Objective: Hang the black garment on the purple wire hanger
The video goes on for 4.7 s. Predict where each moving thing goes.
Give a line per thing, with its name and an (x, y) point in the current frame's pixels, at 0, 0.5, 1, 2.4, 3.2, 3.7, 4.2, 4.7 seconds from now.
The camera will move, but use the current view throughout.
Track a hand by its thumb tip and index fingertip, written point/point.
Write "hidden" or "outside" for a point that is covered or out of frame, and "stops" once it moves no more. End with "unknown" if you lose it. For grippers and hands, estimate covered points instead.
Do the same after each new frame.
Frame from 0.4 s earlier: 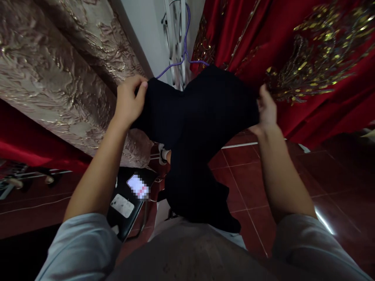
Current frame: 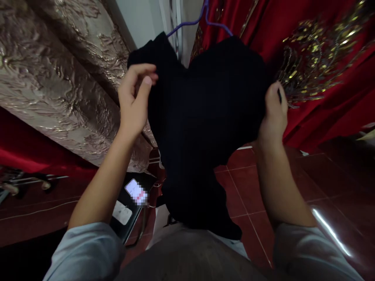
black garment: (196, 125) (188, 180) (179, 139) (185, 137) (187, 142) (186, 145) (190, 180) (186, 174)
purple wire hanger: (202, 27) (165, 142) (152, 76) (167, 87) stops
left hand: (154, 72)/(157, 66) (161, 155)/(162, 160) (108, 117)/(106, 105) (185, 154)/(178, 151) (173, 97)/(171, 94) (154, 133)/(155, 136) (179, 135)/(181, 127) (163, 156)/(160, 156)
right hand: (273, 86)/(263, 81) (198, 138)/(194, 119) (226, 42)/(227, 70) (184, 133)/(182, 141) (186, 118)/(185, 127) (192, 142)/(188, 147) (176, 141)/(174, 138) (179, 108)/(176, 110)

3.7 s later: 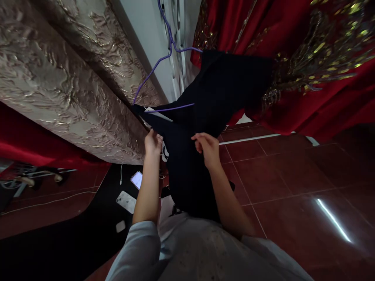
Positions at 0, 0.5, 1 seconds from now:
black garment: (190, 137) (196, 172) (190, 166)
left hand: (157, 125)/(157, 128) (182, 126)/(185, 117) (167, 148)/(163, 149)
right hand: (196, 133)/(193, 138) (179, 132)/(178, 130) (182, 97)/(178, 100)

